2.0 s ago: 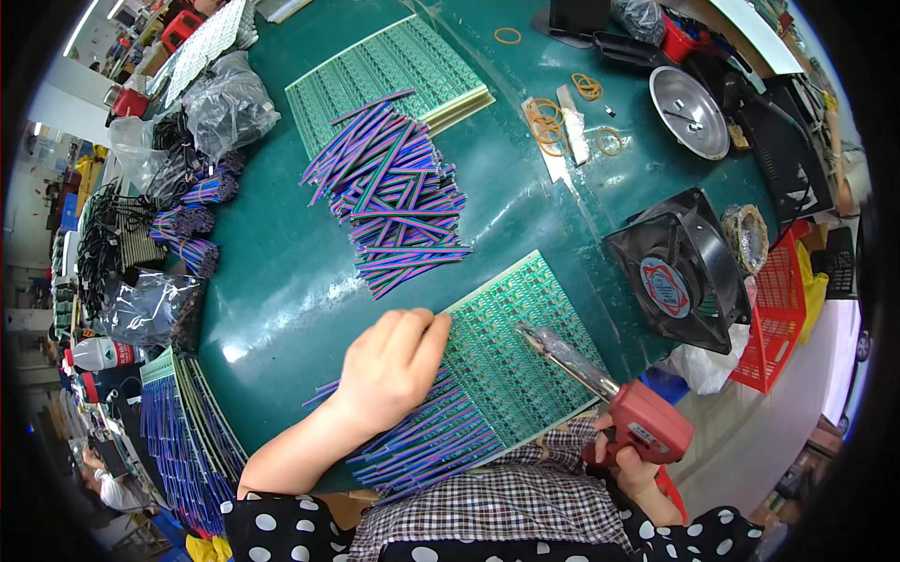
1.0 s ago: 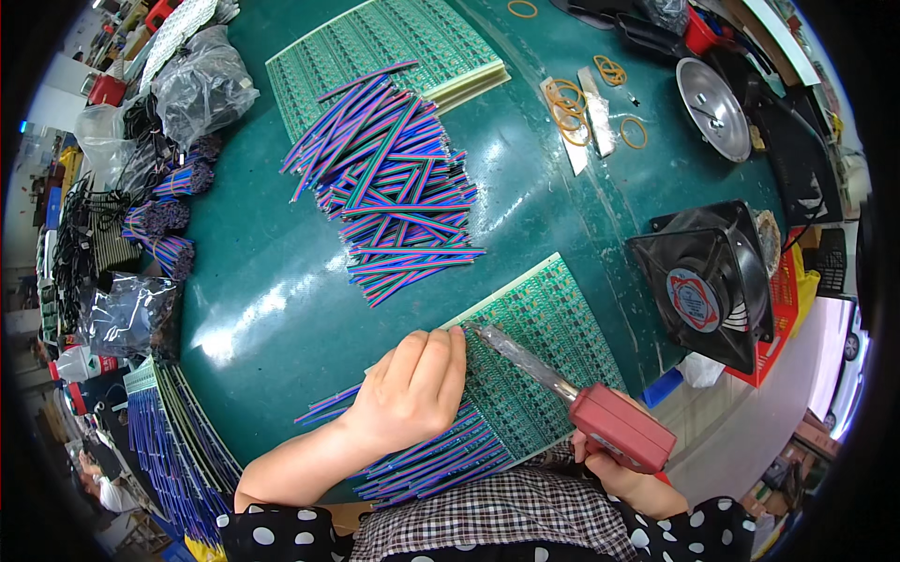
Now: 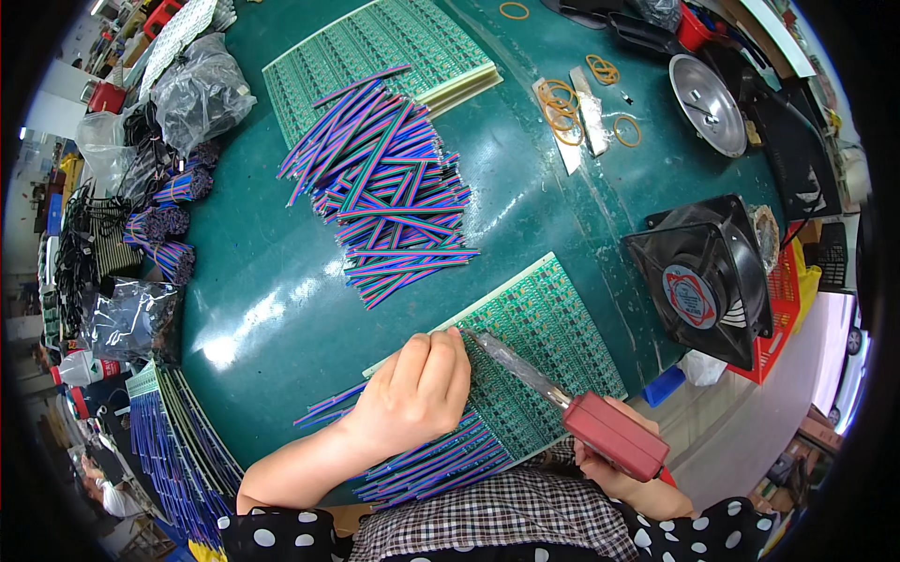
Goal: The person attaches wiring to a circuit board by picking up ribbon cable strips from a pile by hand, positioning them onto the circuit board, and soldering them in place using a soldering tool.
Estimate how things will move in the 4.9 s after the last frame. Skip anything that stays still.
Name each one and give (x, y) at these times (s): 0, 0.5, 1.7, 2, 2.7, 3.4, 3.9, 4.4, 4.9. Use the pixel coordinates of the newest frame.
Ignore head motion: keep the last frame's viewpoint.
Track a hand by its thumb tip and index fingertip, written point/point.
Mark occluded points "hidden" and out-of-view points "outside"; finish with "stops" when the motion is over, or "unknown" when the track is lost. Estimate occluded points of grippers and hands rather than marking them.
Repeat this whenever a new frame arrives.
red soldering gun: (574, 406) (569, 399) (580, 404) (566, 399) (683, 434) (728, 448) (586, 399) (575, 403) (613, 390)
right hand: (556, 464)/(589, 401) (554, 459)/(583, 393) (562, 467)/(591, 400) (553, 461)/(584, 396) (627, 497)/(653, 439) (692, 496)/(703, 443) (566, 455)/(575, 421) (560, 459)/(580, 409) (594, 452)/(609, 388)

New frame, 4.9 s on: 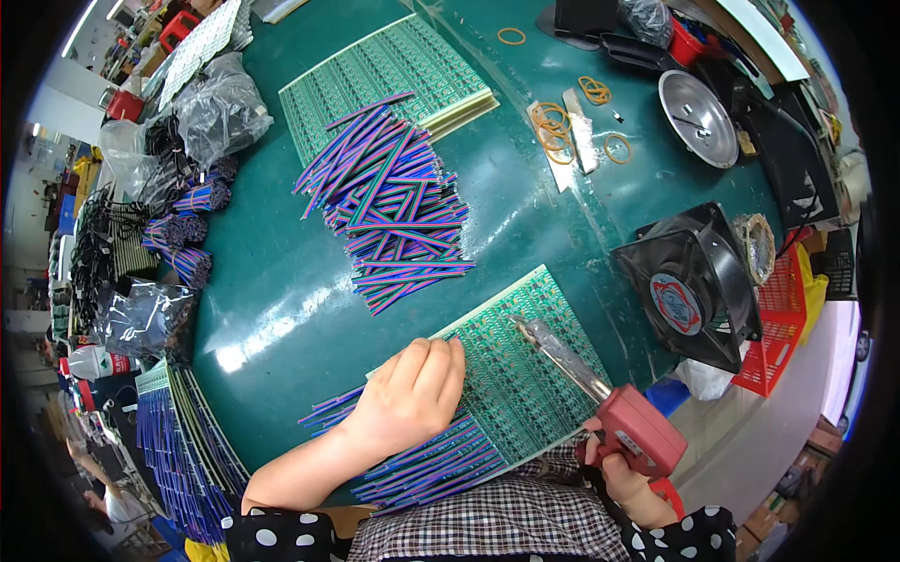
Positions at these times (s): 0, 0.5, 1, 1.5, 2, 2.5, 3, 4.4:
red soldering gun: (609, 399) (620, 405) (620, 409) (583, 420) (572, 419) (566, 421) stops
multicolored ribbon cable strip: hidden (417, 260) (415, 297) (394, 385) stops
left hand: (440, 373)/(452, 343) (447, 287)/(445, 282) (434, 303)/(439, 288) (442, 369)/(449, 351) stops
right hand: (590, 459)/(606, 397) (598, 467)/(619, 402) (595, 469)/(614, 408) (564, 469)/(587, 419) (556, 475)/(579, 417) (544, 471)/(581, 415) (551, 479)/(575, 417) (550, 481)/(577, 417)

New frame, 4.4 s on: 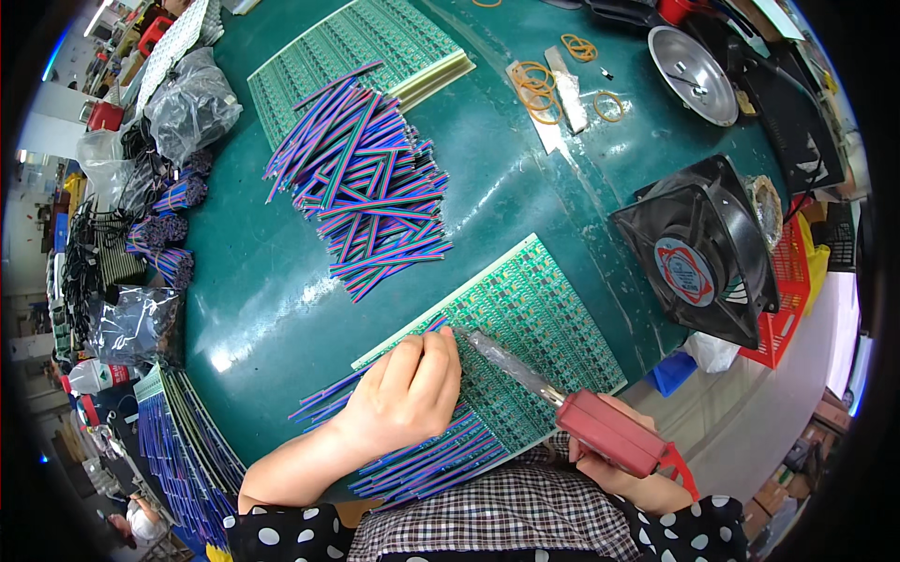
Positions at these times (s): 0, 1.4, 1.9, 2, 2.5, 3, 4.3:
red soldering gun: (568, 403) (593, 391) (605, 391) (605, 391) (603, 390) (598, 398) (577, 413)
multicolored ribbon cable strip: hidden hidden (388, 249) (391, 254) (371, 298) (383, 386) (388, 383)
left hand: (429, 358)/(441, 332) (426, 357)/(441, 330) (409, 269)/(419, 249) (410, 262)/(418, 246) (401, 305)/(404, 283) (430, 366)/(445, 340) (438, 367)/(450, 339)
right hand: (555, 467)/(581, 398) (571, 447)/(582, 413) (590, 453)/(600, 407) (577, 454)/(600, 403) (577, 452)/(591, 414) (575, 455)/(585, 421) (554, 477)/(583, 412)

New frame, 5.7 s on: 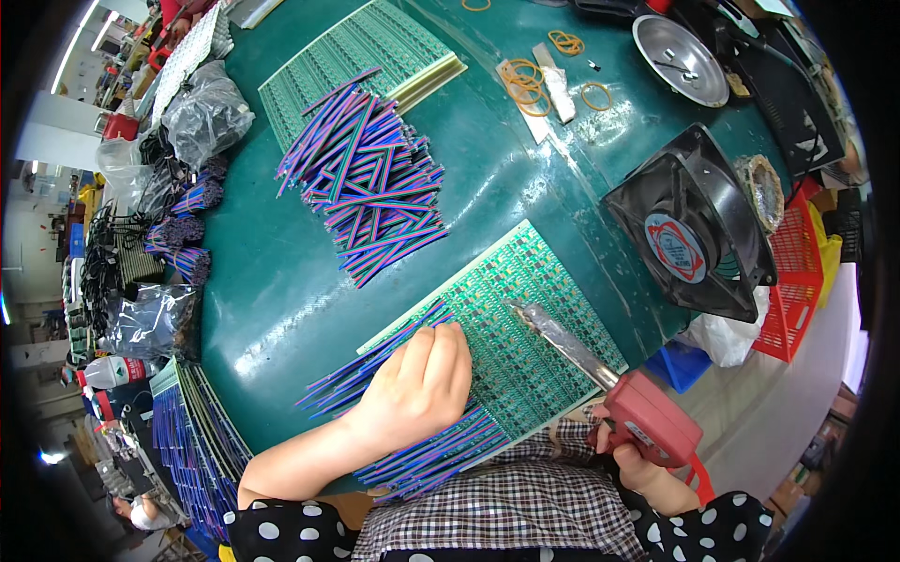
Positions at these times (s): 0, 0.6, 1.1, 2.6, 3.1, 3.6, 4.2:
red soldering gun: (619, 385) (621, 385) (621, 389) (580, 412) (577, 408) (580, 411) (590, 407)
multicolored ribbon cable strip: hidden (390, 248) (370, 304) (397, 382) stops
left hand: (441, 353)/(453, 327) (405, 241)/(407, 228) (396, 308)/(404, 294) (442, 361)/(454, 335) (442, 361)/(457, 334) unknown
right hand: (595, 453)/(614, 385) (597, 450)/(620, 385) (594, 453)/(618, 387) (562, 476)/(591, 409) (558, 469)/(591, 404) (562, 471)/(593, 408) (571, 465)/(593, 409)

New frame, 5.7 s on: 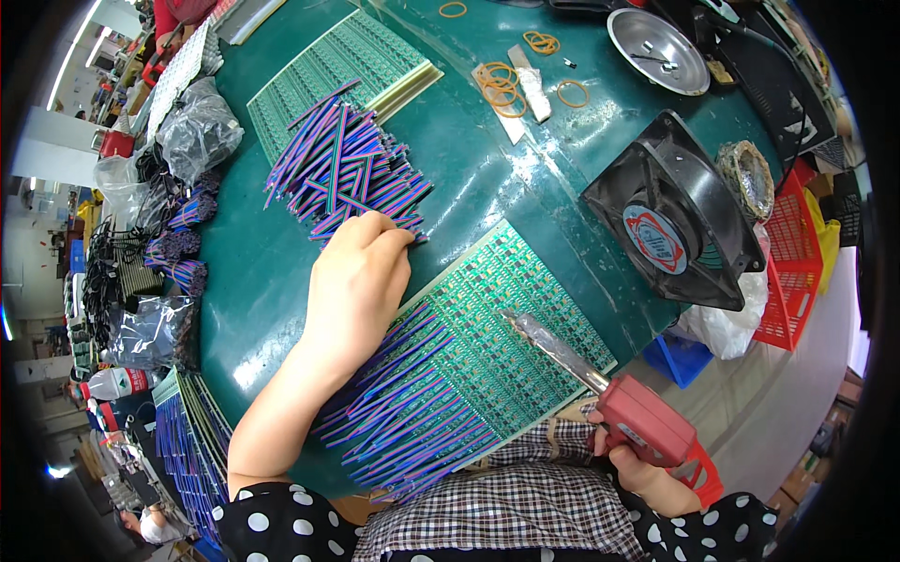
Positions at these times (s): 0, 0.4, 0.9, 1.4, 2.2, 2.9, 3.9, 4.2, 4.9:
red soldering gun: (609, 389) (575, 371) (578, 375) (606, 398) (583, 410) (581, 413) (606, 409) (585, 410) (620, 394)
multicolored ribbon cable strip: (380, 244) (347, 258) (367, 329) (390, 398) stops
left hand: (399, 255)/(402, 240) (366, 261)/(371, 251) (427, 343)/(427, 336) (444, 373)/(456, 344) (440, 378)/(453, 347) (441, 376)/(454, 347) (443, 379)/(455, 349) (441, 380)/(454, 350) (443, 372)/(452, 343)
right hand: (587, 447)/(598, 414) (578, 421)/(588, 386) (580, 427)/(591, 382) (590, 458)/(601, 413) (565, 469)/(595, 407) (564, 474)/(594, 409) (576, 473)/(604, 412) (567, 471)/(595, 409) (597, 460)/(620, 393)

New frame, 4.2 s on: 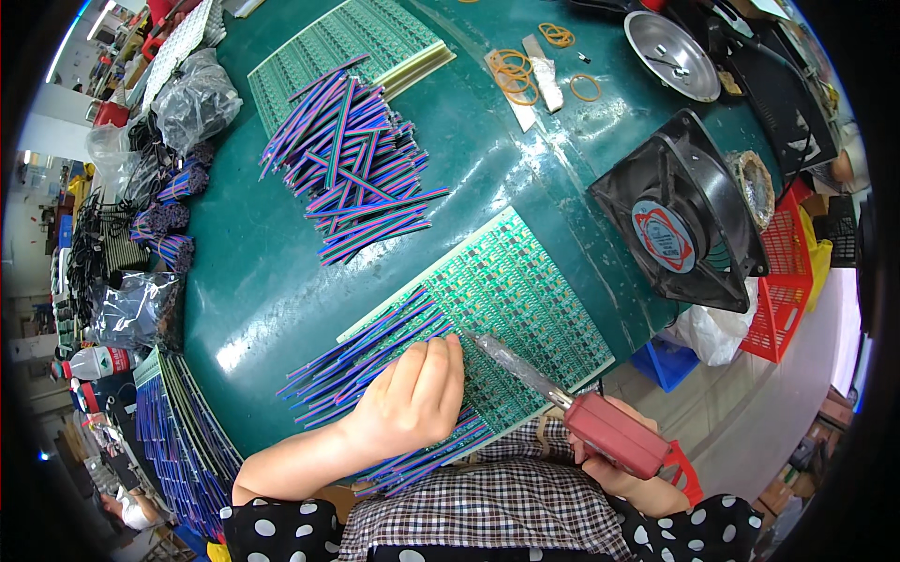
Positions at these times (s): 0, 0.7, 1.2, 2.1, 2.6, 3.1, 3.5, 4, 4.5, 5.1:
red soldering gun: (575, 405) (610, 390) (614, 388) (593, 409) (578, 415) (575, 419) (575, 423) (574, 419) (574, 413) (604, 400)
multicolored ribbon cable strip: hidden hidden (371, 234) (391, 393) (392, 393) (393, 392) (393, 393) (393, 393) (394, 394) hidden
left hand: (432, 368)/(447, 336) (434, 359)/(445, 330) (392, 238)/(393, 228) (436, 370)/(446, 346) unknown
right hand: (555, 466)/(586, 404) (586, 455)/(610, 389) (596, 454)/(613, 385) (570, 465)/(590, 419) (564, 475)/(587, 410) (559, 480)/(584, 418) (560, 484)/(587, 421) (557, 476)/(586, 414) (559, 476)/(589, 409) (579, 464)/(605, 401)

